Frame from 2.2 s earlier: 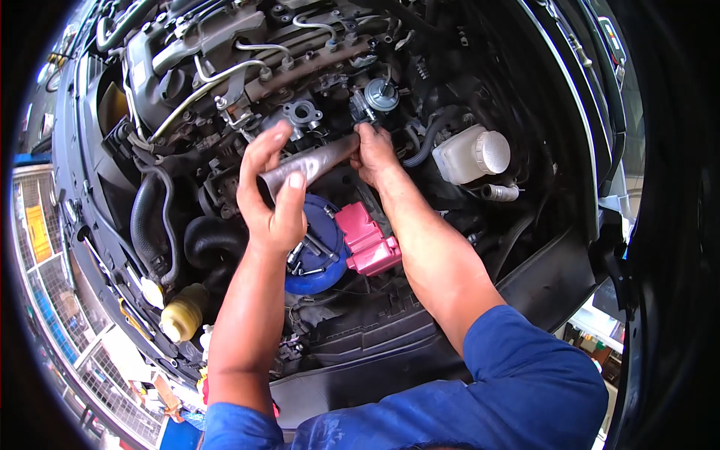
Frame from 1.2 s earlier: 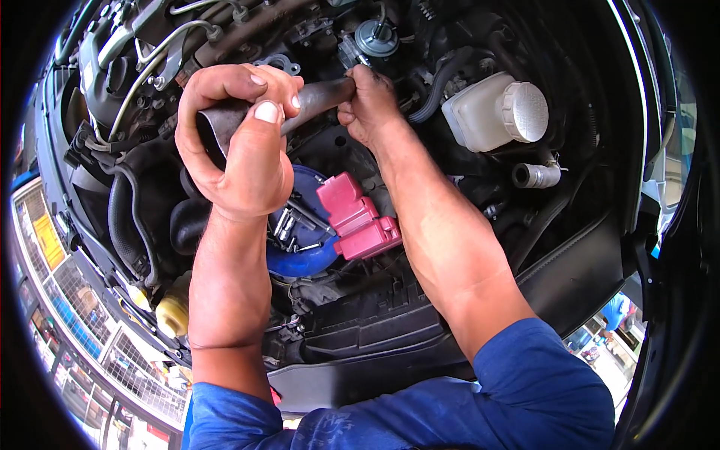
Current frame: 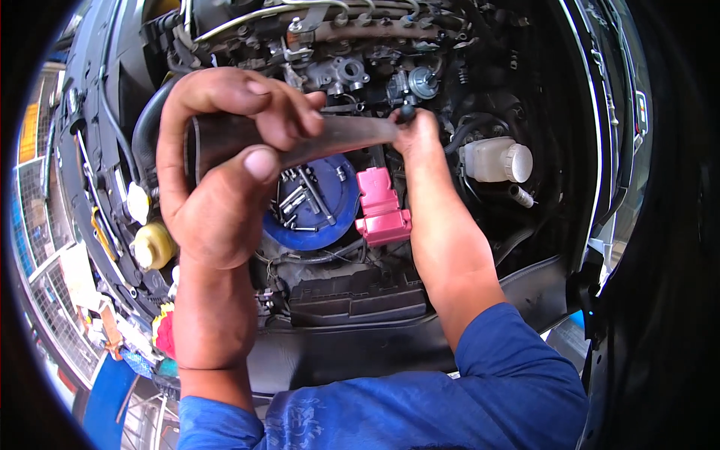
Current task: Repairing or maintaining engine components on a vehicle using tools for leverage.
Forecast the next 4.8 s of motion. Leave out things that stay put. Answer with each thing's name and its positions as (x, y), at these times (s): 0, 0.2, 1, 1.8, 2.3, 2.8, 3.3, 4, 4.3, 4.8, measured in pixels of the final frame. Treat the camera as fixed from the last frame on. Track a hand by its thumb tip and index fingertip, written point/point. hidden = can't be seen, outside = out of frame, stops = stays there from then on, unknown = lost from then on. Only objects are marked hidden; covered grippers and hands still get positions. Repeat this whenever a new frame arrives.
metal pipe with flattened end: (298, 139) (250, 190) hidden (235, 187) (260, 182) (389, 99) (471, 81) (382, 104) (430, 82) (472, 82)
ratchet wrench with dark handle: (406, 114) (422, 109) (436, 96) (424, 98) (398, 107) hidden hidden hidden hidden hidden
left hand: (276, 174)/(267, 99) (237, 204)/(226, 163) (249, 185)/(244, 155) (249, 190)/(247, 161) (231, 225)/(205, 181) (383, 99)/(390, 80) (474, 86)/(477, 78) (375, 113)/(384, 83) (448, 88)/(451, 83) (468, 93)/(464, 74)
right hand: (413, 105)/(406, 102) (422, 95)/(417, 91) (427, 88)/(413, 91) (416, 89)/(410, 90) (394, 95)/(394, 98) (393, 99)/(390, 101) (385, 100)/(375, 95) (390, 98)/(381, 98) (397, 97)/(390, 97) (402, 101)/(396, 100)

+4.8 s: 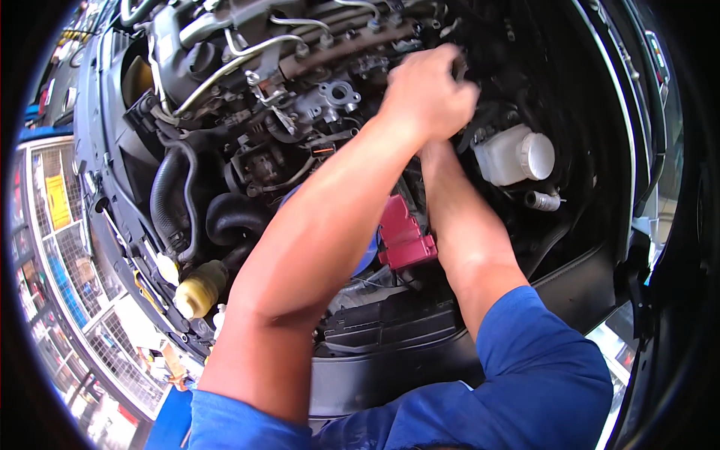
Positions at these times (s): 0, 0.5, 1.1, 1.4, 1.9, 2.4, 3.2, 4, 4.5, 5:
metal pipe with flattened end: (457, 70) (353, 143) (395, 85) (402, 77) (442, 71) (346, 151) (393, 111) (385, 116) (395, 118) (362, 132)
left hand: (455, 84)/(445, 63) (344, 162)/(344, 132) (410, 96)/(417, 88) (417, 85)/(425, 80) (438, 85)/(437, 76) (332, 169)/(319, 139) (393, 85)/(398, 89) (393, 128)/(402, 115) (399, 132)/(407, 117) (350, 142)/(350, 123)
right hand: (404, 103)/(398, 103) (389, 109)/(382, 109) (400, 99)/(388, 99) (400, 99)/(390, 100) (403, 97)/(390, 91) (385, 112)/(377, 111) (396, 105)/(387, 108) (404, 97)/(391, 98) (401, 99)/(394, 98) (406, 105)/(398, 106)

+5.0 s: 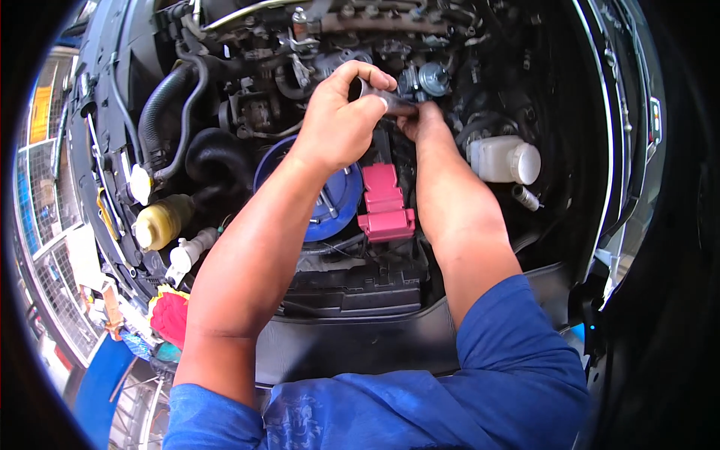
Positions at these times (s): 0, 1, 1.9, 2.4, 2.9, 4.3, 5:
metal pipe with flattened end: (385, 100) (209, 243) (279, 208) stops
ratchet wrench with dark handle: hidden (391, 111) (333, 164) (348, 161) (351, 172) (409, 222) (385, 286)
left hand: (374, 104)/(379, 88) (176, 234)/(173, 219) (307, 207)/(306, 191) (336, 177)/(327, 165) (306, 202)/(303, 193) (337, 194)/(334, 184) (285, 275)/(280, 257)
right hand: (411, 100)/(404, 99) (382, 120)/(384, 87) (350, 173)/(325, 150) (360, 168)/(324, 145) (363, 187)/(342, 146) (409, 228)/(395, 181) (366, 279)/(356, 217)

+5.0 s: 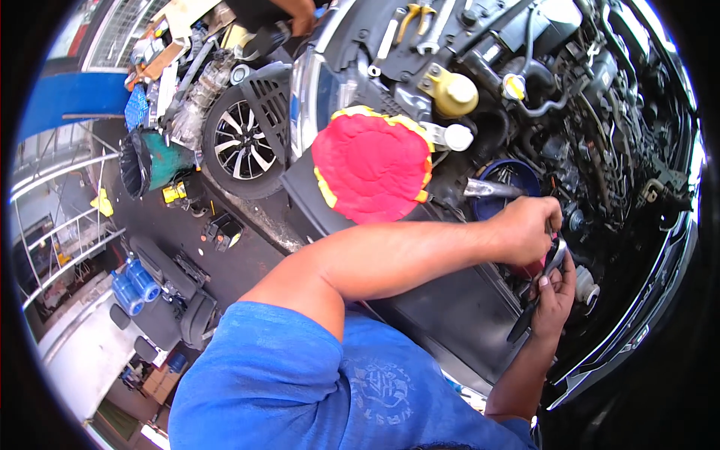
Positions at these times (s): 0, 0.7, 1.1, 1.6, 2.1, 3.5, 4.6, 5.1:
metal pipe with flattened end: (493, 189) (493, 189) (493, 189) (493, 189) (493, 189) (519, 190) (515, 194) (513, 192)
ratchet wrench with dark handle: (540, 287) (488, 268) (477, 316) (470, 332) (468, 331) (542, 238) (547, 234) (547, 226)
short chrome socket extension: hidden (430, 228) (436, 236) (442, 244) (447, 252) hidden hidden hidden
left hand: (544, 236)/(550, 227) (443, 246)/(442, 226) (412, 322)/(409, 311) (433, 336)/(438, 303) (463, 260)/(440, 247) (523, 200)/(526, 162) (516, 197)/(520, 160) (510, 194)/(520, 160)
right hand: (543, 275)/(563, 247) (490, 257)/(510, 210) (472, 309)/(500, 257) (471, 320)/(484, 290) (471, 376)/(484, 309) (541, 236)/(545, 235) (539, 224)/(547, 222) (541, 218)/(548, 219)

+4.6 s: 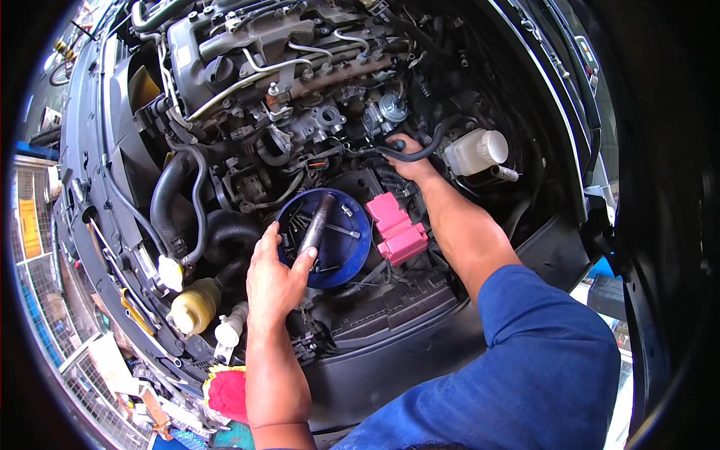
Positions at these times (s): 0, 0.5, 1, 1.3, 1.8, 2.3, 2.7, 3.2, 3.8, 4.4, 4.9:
metal pipe with flattened end: (315, 232) (315, 231) (319, 229) (313, 234) (315, 241) (319, 219) (343, 187) (375, 141) (404, 123) (431, 105) (427, 104)
ratchet wrench with dark handle: (398, 145) (389, 145) (402, 141) (407, 142) (379, 150) (392, 142) (366, 154) hidden hidden hidden hidden
left hand: (309, 254)/(272, 226) (307, 256)/(272, 225) (314, 279)/(294, 252) (304, 275)/(290, 250) (305, 283)/(292, 253) (304, 271)/(293, 240) (321, 225)/(316, 200) (377, 141)/(379, 133) (420, 130)/(405, 118) (437, 117)/(426, 106) (434, 118)/(422, 103)
right hand: (384, 155)/(385, 141) (375, 153)/(382, 139) (382, 146)/(387, 138) (385, 143)/(388, 138) (371, 156)/(375, 147) (374, 145)/(379, 138) (367, 161)/(363, 147) (364, 159)/(360, 148) (362, 151)/(363, 131) (363, 145)/(370, 125) (361, 148)/(362, 131)

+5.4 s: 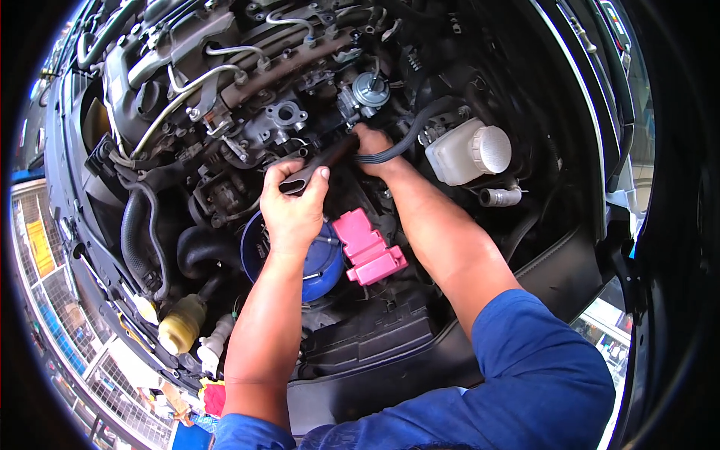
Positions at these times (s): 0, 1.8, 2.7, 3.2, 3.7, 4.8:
metal pipe with flattened end: (319, 164) (313, 161) (395, 100) (407, 90) (408, 84) (401, 107)
left hand: (327, 166)/(308, 163) (363, 160)/(351, 140) (420, 110)/(405, 106) (430, 101)/(412, 99) (438, 93)/(421, 84) (419, 116)/(403, 108)
right hand: (356, 146)/(356, 131) (356, 142)/(360, 127) (337, 133)/(336, 118) (349, 126)/(348, 110) (366, 120)/(361, 111) (338, 134)/(345, 117)

